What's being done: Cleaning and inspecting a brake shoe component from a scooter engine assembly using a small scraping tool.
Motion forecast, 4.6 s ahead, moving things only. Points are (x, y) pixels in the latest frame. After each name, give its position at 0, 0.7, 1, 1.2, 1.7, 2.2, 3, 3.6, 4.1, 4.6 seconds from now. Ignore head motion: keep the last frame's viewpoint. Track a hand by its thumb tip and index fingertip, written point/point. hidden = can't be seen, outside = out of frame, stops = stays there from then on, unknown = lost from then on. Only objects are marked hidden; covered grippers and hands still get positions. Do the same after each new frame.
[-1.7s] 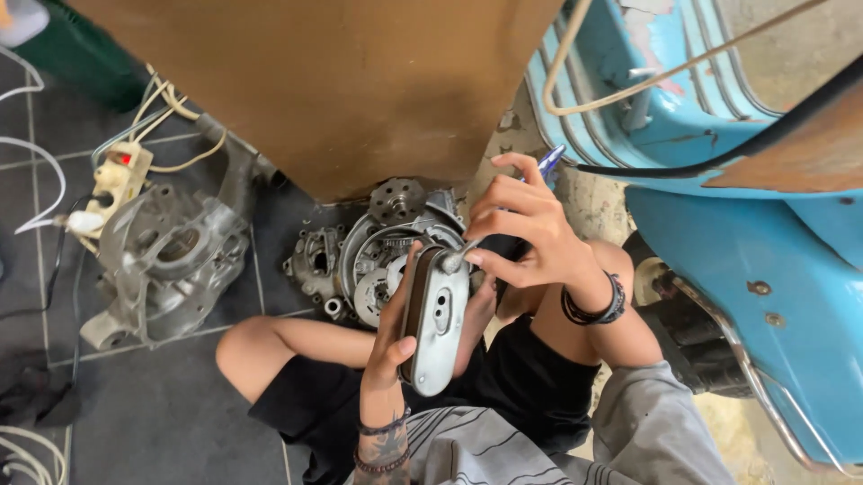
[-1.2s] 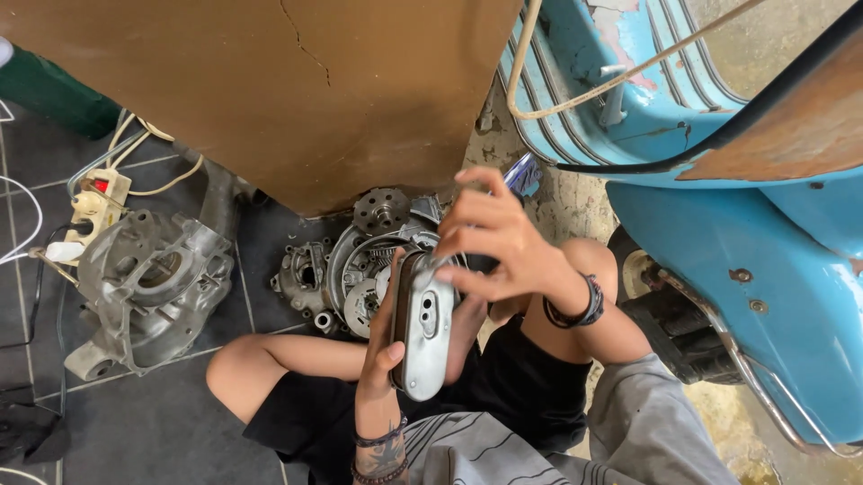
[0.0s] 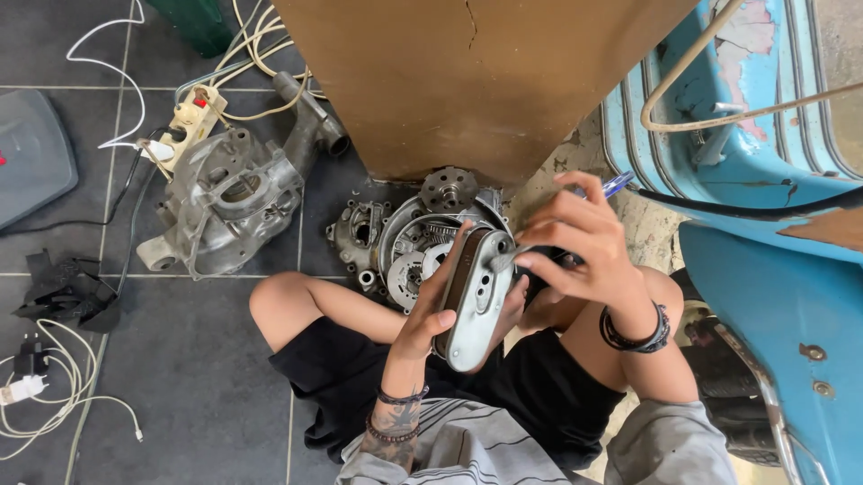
oval metal air filter: (477, 299) (478, 298) (478, 298) (482, 298) (478, 297) (479, 299) (461, 295) (463, 323) (524, 223) (501, 232)
blue-handled toothbrush: (564, 220) (568, 221) (567, 220) (573, 214) (563, 219) (559, 234) (541, 228) (516, 260) (569, 203) (552, 208)
left hand: (454, 320)/(468, 222) (447, 315)/(462, 222) (452, 317)/(468, 223) (459, 325)/(475, 226) (451, 315)/(465, 220) (456, 320)/(472, 222) (471, 316)/(449, 215) (433, 336)/(448, 247) (512, 472)/(517, 474) unknown
right hand: (512, 260)/(518, 244) (512, 261)/(521, 248) (513, 257)/(521, 245) (520, 249)/(527, 235) (512, 255)/(518, 241) (514, 250)/(518, 241) (514, 235)/(501, 235) (467, 264)/(468, 282) (552, 170)/(532, 168) (527, 186)/(516, 190)

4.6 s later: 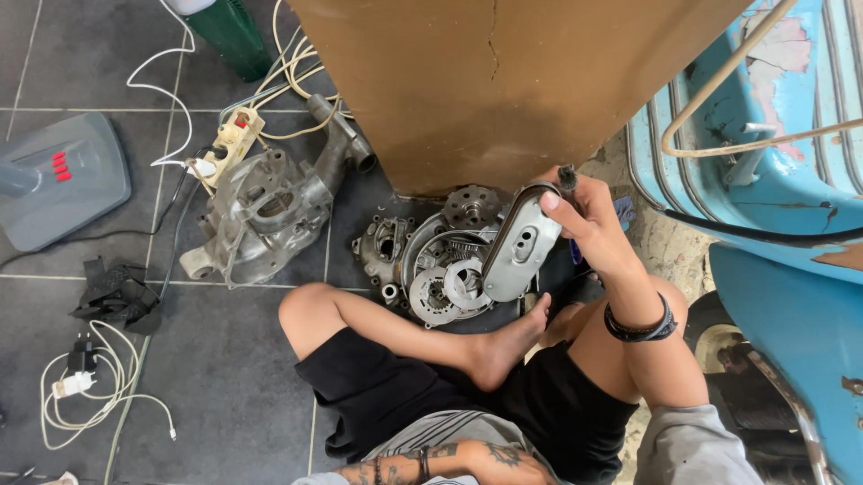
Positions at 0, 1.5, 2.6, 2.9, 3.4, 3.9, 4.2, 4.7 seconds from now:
oval metal air filter: (520, 244) (518, 245) (524, 247) (554, 236) (545, 248) (536, 271) (541, 255) (516, 280)
blue-handled toothbrush: (572, 221) (572, 215) (577, 221) (602, 219) (596, 219) (583, 236) (598, 228) (581, 224)
right hand: (546, 199)/(536, 202) (539, 208)/(536, 207) (549, 212)/(539, 206) (594, 194)/(587, 211) (586, 197)/(557, 193) (569, 215)/(540, 220) (639, 203)/(566, 162) (585, 219)/(566, 195)

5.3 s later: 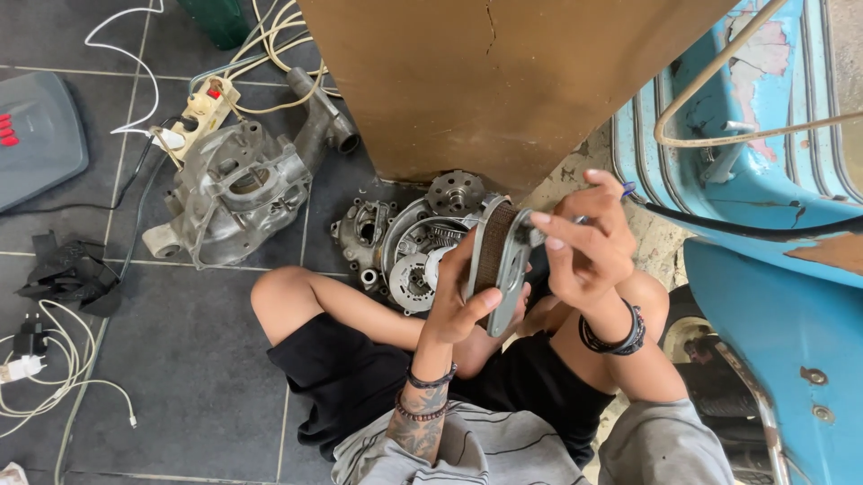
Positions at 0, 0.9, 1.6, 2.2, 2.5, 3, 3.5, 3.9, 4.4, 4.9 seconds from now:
oval metal air filter: (499, 265) (489, 263) (475, 269) (482, 274) (470, 268) (465, 272) (466, 271) (451, 265) stops
blue-handled toothbrush: (580, 218) (578, 224) (557, 217) (542, 208) (532, 225) (526, 254) (530, 262) (524, 286) (520, 287) (525, 266)
left hand: (502, 304)/(517, 254) (477, 280)/(500, 244) (462, 288)/(463, 204) (476, 292)/(473, 201) (465, 276)/(466, 191) (456, 276)/(459, 197) (461, 279)/(456, 203) (445, 264)/(445, 198) (434, 253)/(436, 190) (440, 250)/(442, 192)
right hand: (556, 231)/(535, 217) (534, 238)/(523, 227) (514, 253)/(493, 258) (521, 244)/(514, 222) (522, 237)/(518, 215) (504, 261)/(498, 246) (510, 265)/(496, 251) (487, 300)/(470, 295) (481, 298)/(467, 290) (489, 277)/(476, 272)

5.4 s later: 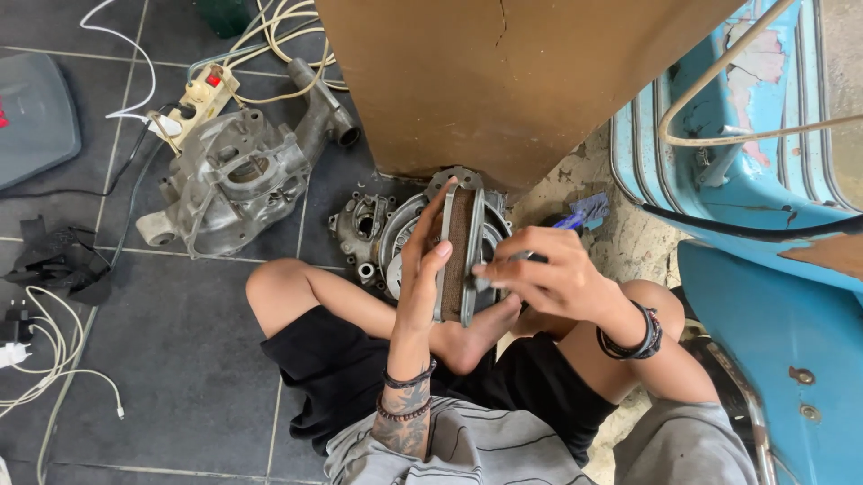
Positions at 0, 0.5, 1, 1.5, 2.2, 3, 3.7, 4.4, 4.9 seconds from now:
oval metal air filter: (458, 255) (467, 258) (475, 262) (472, 261) (476, 265) (469, 264) (462, 259) (471, 268) (473, 266)
blue-handled toothbrush: (529, 252) (556, 228) (575, 220) (561, 237) (563, 209) (560, 215) (538, 244) (563, 219) (572, 208)
left hand: (449, 244)/(452, 186) (456, 255)/(464, 190) (470, 259)/(463, 194) (468, 256)/(462, 195) (463, 256)/(462, 198) (465, 249)/(469, 189) (454, 251)/(455, 189) (461, 256)/(467, 195) (463, 261)/(468, 198)
right hand: (495, 271)/(484, 273) (518, 254)/(517, 241) (527, 235)/(519, 231) (514, 253)/(506, 250) (514, 260)/(508, 258) (503, 274)/(498, 271) (493, 310)/(484, 312) (507, 279)/(497, 278) (513, 263)/(509, 261)

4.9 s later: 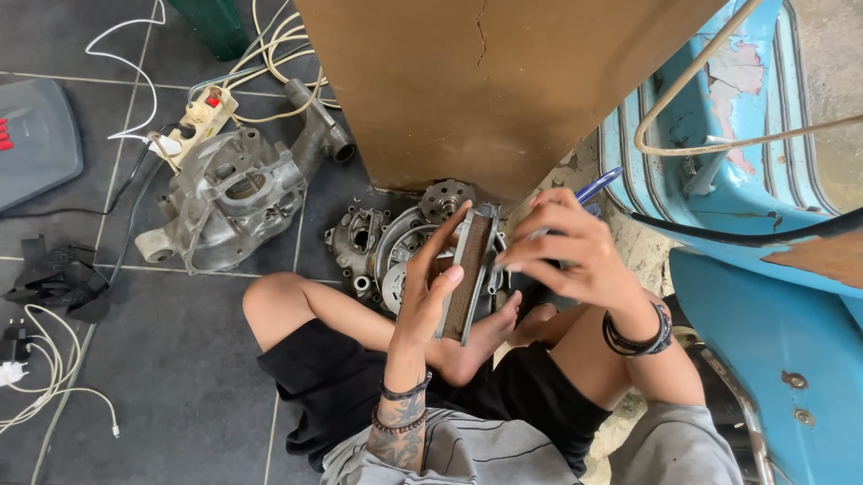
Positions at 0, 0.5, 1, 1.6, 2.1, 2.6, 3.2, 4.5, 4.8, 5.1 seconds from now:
oval metal air filter: (468, 273) (468, 278) (471, 280) (473, 280) (444, 256) (451, 260) (456, 249) (467, 257) (454, 254) (457, 255)
blue-handled toothbrush: (561, 216) (559, 217) (560, 216) (551, 242) (526, 269) (528, 268) (544, 242) (551, 239) (537, 270) (549, 263)
left hand: (457, 269)/(462, 208) (459, 275)/(471, 208) (464, 287)/(477, 211) (462, 281)/(478, 211) (429, 258)/(428, 198) (438, 256)/(439, 194) (428, 241)/(446, 208) (451, 250)/(476, 226) (437, 240)/(454, 215) (471, 253)/(454, 210)
right hand: (506, 269)/(502, 268) (509, 270)/(506, 267) (524, 254)/(522, 248) (526, 256)/(522, 242) (471, 313)/(462, 314) (479, 307)/(470, 305) (496, 266)/(489, 258) (526, 237)/(524, 222) (489, 283)/(486, 275) (501, 273)/(493, 267)

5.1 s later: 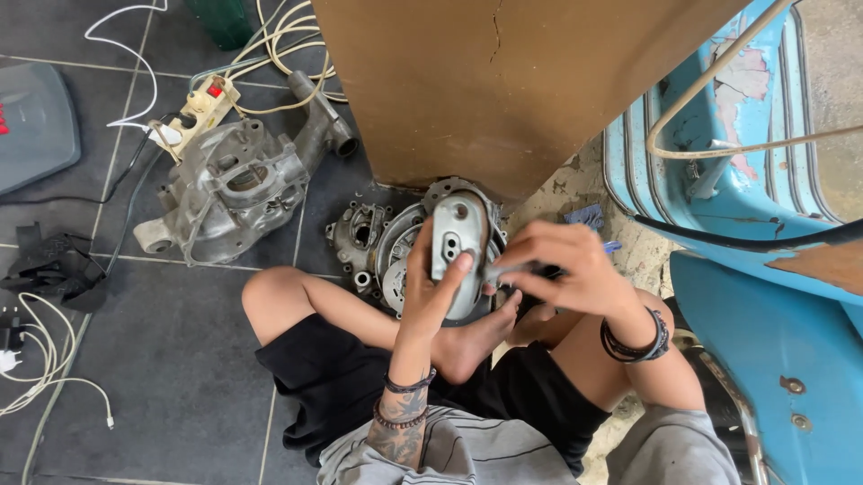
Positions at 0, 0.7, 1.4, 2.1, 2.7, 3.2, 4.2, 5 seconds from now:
oval metal air filter: (460, 253) (488, 262) (487, 246) (483, 243) (481, 245) stops
blue-handled toothbrush: (553, 263) (563, 236) (560, 233) (546, 256) (556, 240) (555, 241) (569, 226) (586, 220)
left hand: (474, 251)/(457, 208) (510, 290)/(499, 230) (499, 269)/(489, 205) (490, 266)/(482, 202) (491, 267)/(485, 212) (491, 266)/(489, 218) (485, 263)/(485, 213) (482, 267)/(484, 212)
right hand: (504, 272)/(496, 266) (542, 231)/(535, 219) (543, 230)/(544, 210) (515, 257)/(517, 242) (527, 246)/(532, 228) (524, 249)/(528, 233) (527, 239)/(521, 238) (539, 226)/(531, 231)

